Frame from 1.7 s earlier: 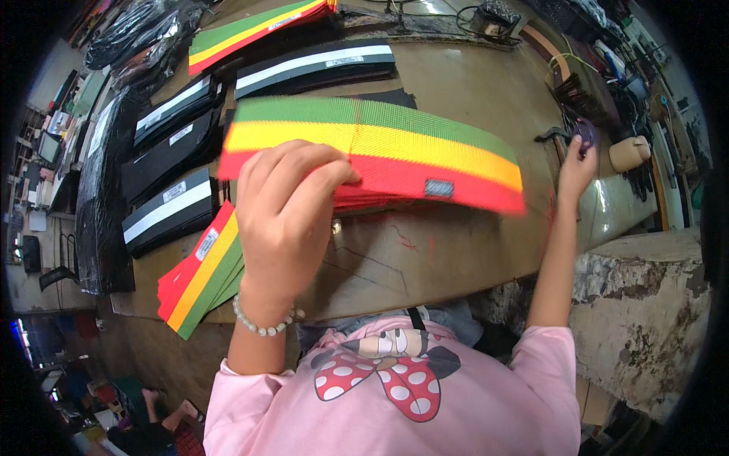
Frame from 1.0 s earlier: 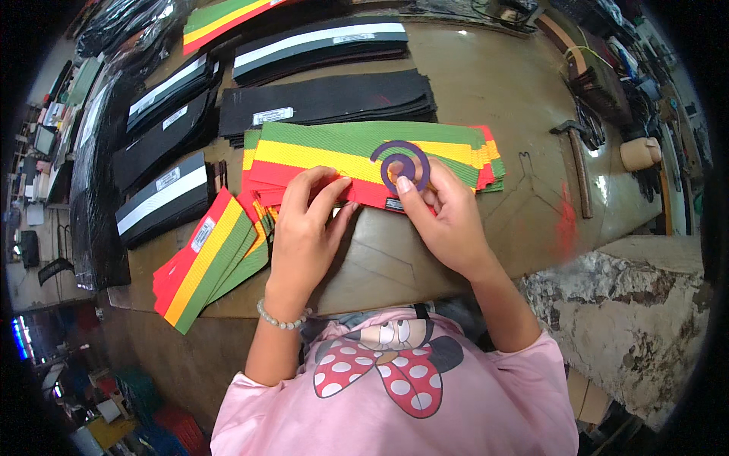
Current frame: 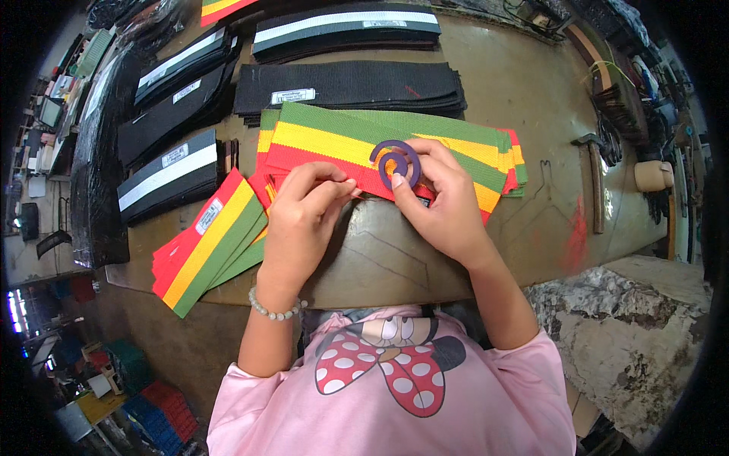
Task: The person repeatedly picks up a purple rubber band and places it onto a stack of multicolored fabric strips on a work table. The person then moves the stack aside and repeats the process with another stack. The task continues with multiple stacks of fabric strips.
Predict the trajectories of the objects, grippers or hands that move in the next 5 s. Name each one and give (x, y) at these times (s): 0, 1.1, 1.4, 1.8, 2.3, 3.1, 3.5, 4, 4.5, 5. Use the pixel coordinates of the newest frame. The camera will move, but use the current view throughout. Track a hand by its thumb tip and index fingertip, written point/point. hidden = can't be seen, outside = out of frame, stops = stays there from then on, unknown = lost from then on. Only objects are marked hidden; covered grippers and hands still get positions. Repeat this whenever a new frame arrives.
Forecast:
purple spiral coil: (395, 164) (382, 178) (381, 179) (392, 168) (520, 145) (592, 203) (599, 131) (598, 138) stops
small stack of tricolor strips: (214, 243) (214, 243) (214, 243) (214, 243) (214, 243) (229, 228) (229, 232) (270, 288) (262, 328) (383, 267)
left hand: (349, 197)/(347, 186) (339, 182)/(335, 174) (340, 180)/(335, 175) (333, 178)/(331, 175) (408, 213)/(410, 192) (238, 284)/(196, 211) (233, 275)/(205, 219) (269, 298)/(248, 264) (257, 324)/(258, 307) (280, 288)/(270, 265)
right hand: (400, 180)/(399, 165) (386, 196)/(388, 175) (386, 198)/(389, 177) (395, 179)/(395, 167) (514, 170)/(496, 147) (585, 205)/(581, 197) (592, 132)/(593, 152) (364, 307)/(363, 222) (343, 310)/(336, 260) (475, 266)/(489, 244)

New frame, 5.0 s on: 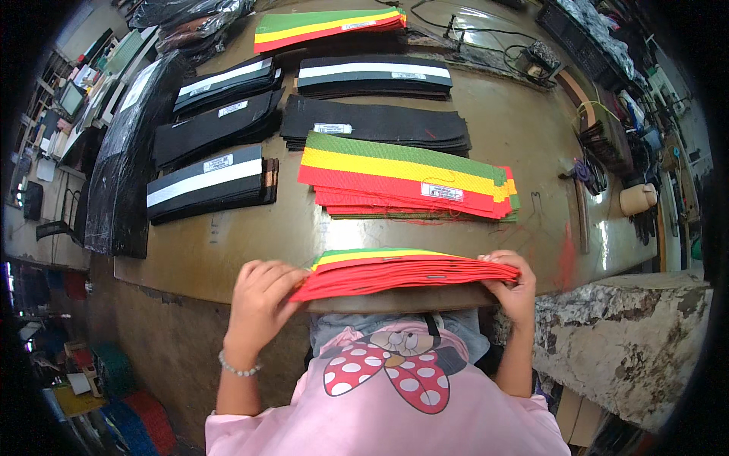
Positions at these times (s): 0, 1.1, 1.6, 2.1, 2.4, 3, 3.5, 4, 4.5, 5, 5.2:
purple spiral coil: (581, 170) (581, 170) (581, 170) (581, 170) (581, 170) (581, 170) (581, 170) (593, 161) (586, 169) stops
small stack of tricolor strips: (404, 271) (385, 53) (377, 60) stops
large stack of tricolor strips: (407, 178) (407, 178) (407, 178) (407, 178) (407, 178) (421, 178) (432, 188) (395, 210) stops
red, yellow and green strip: (400, 170) (400, 170) (400, 170) (400, 170) (400, 170) (413, 173) (428, 186) (393, 211) stops
left hand: (304, 295)/(300, 271) (302, 56)/(290, 47) (413, 94)/(417, 85) (457, 183)/(454, 172) (385, 221)/(393, 212) (407, 209)/(406, 144) (419, 219)/(450, 156) (423, 262)/(454, 205) unknown
right hand: (477, 282)/(488, 261) (466, 51)/(457, 56) (470, 59)/(468, 78) (531, 214)/(521, 202) (408, 279)/(406, 252) (512, 251)/(526, 225) (583, 202)/(585, 201) (589, 164)/(592, 172) (582, 174)/(585, 183) stops

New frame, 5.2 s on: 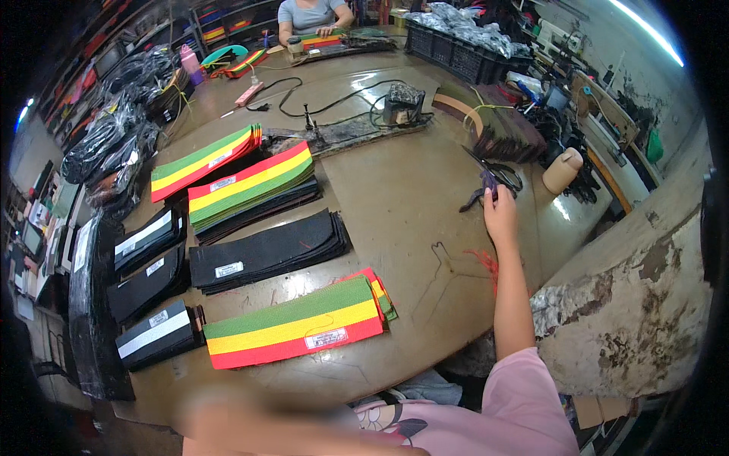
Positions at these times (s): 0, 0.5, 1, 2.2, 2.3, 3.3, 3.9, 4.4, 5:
purple spiral coil: (489, 182) (488, 182) (487, 179) (359, 291) (360, 289) (357, 288) (326, 314) (261, 355) (270, 332)
large stack of tricolor strips: (298, 323) (298, 323) (298, 323) (284, 326) (286, 326) (290, 327) stops
red, yellow and green strip: (295, 325) (295, 325) (295, 325) (280, 328) stops
right hand: (487, 190)/(493, 195) (487, 189)/(493, 193) (488, 186)/(493, 187) (362, 301)/(359, 296) (364, 298)/(361, 294) (362, 297)/(359, 296) (335, 324)/(336, 317) (277, 362)/(275, 353) (280, 343)/(285, 338)

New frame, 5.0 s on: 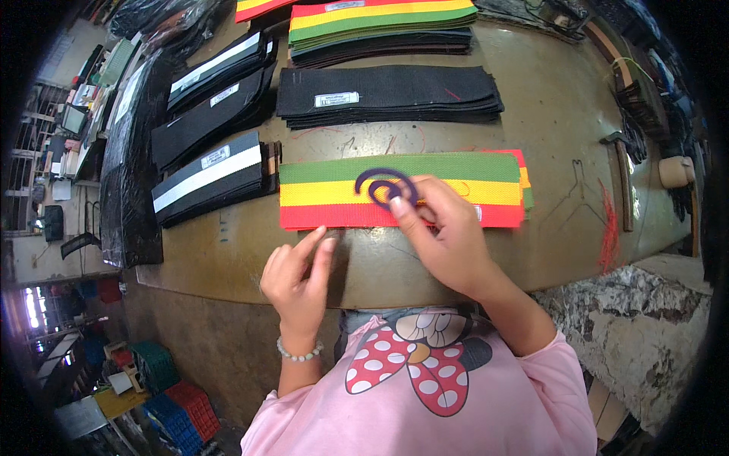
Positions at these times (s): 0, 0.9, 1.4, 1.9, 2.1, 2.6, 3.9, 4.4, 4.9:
purple spiral coil: (386, 189) (388, 205) (387, 212) (380, 224) (493, 149) (474, 181) (435, 202) stops
left hand: (332, 244)/(323, 230) (355, 240)/(345, 235) (358, 247)/(350, 244) (343, 251)/(339, 251) (276, 246)/(288, 260) (426, 197)/(418, 192) (396, 189)/(389, 188) (387, 192)/(378, 197) (377, 206)/(372, 194)
right hand: (394, 208)/(399, 203) (398, 218)/(397, 205) (398, 225)/(396, 211) (397, 231)/(397, 215) (487, 169)/(475, 166) (475, 200)/(474, 194) (442, 216)/(449, 213) stops

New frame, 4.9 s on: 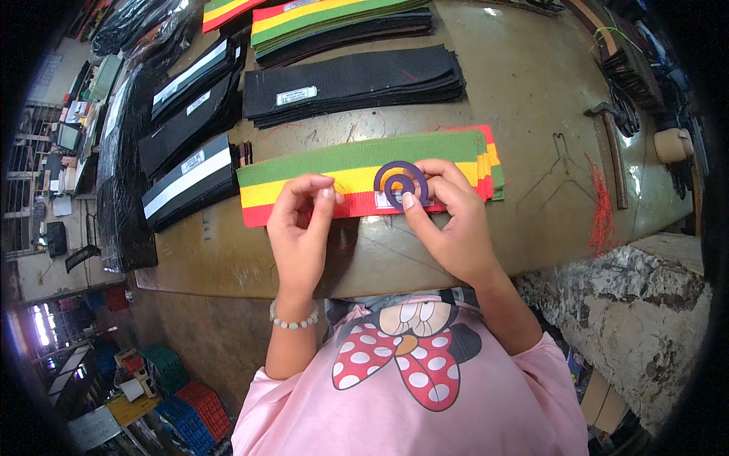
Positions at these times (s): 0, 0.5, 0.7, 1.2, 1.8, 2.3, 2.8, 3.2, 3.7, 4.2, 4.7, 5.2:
purple spiral coil: (400, 186) (401, 196) (399, 197) (406, 184) (587, 184) (656, 156) (602, 84) (417, 165) (432, 143) (427, 144) (415, 152) (479, 115)
red, yellow and green strip: (359, 179) (360, 178) (360, 178) (365, 178) (365, 178) (364, 168) (378, 181) (375, 185) (375, 184) (373, 186) (371, 188) (367, 189)
left hand: (337, 195)/(332, 184) (366, 222)/(363, 212) (363, 220)/(359, 212) (381, 231)/(378, 223) (420, 248)/(432, 219) (278, 183)/(293, 171) (377, 183)/(362, 168) (379, 181)/(373, 177) (390, 159)/(382, 153) (387, 163)/(375, 151) (386, 164)/(377, 158) (457, 232)/(462, 219)
right hand: (407, 201)/(411, 194) (408, 212)/(410, 200) (409, 214)/(408, 202) (424, 196)/(422, 185) (582, 201)/(571, 180) (645, 161)/(638, 153) (598, 100)/(595, 100) (420, 181)/(424, 170) (430, 159)/(432, 159) (424, 162)/(430, 158) (417, 169)/(424, 169) (486, 133)/(469, 125)

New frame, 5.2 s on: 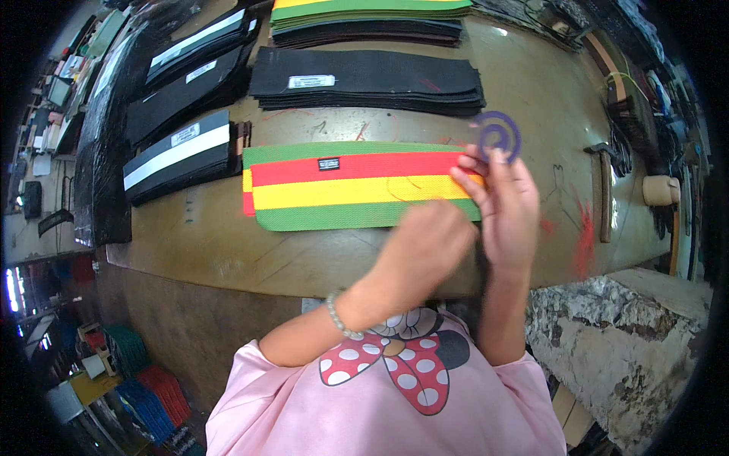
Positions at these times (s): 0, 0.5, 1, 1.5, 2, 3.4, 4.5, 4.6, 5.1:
purple spiral coil: (494, 137) (437, 164) (572, 162) (586, 190) (340, 178) (302, 178) (478, 188) (429, 205) (411, 214)
red, yellow and green strip: (370, 190) (376, 190) (372, 189) (219, 247) (201, 254) stops
left hand: (455, 246)/(461, 234) (328, 192)/(317, 160) (334, 223)/(348, 194) (165, 247)/(172, 228) (288, 224)/(276, 200) (269, 181)/(263, 181) (385, 232)/(382, 213) (382, 226)/(381, 209) (372, 225)/(372, 216)
right hand: (499, 155)/(482, 144) (470, 171)/(448, 158) (559, 175)/(553, 162) (584, 195)/(574, 183) (347, 195)/(348, 184) (309, 193)/(317, 185) (474, 201)/(472, 191) (435, 221)/(441, 209) (417, 228)/(425, 218)

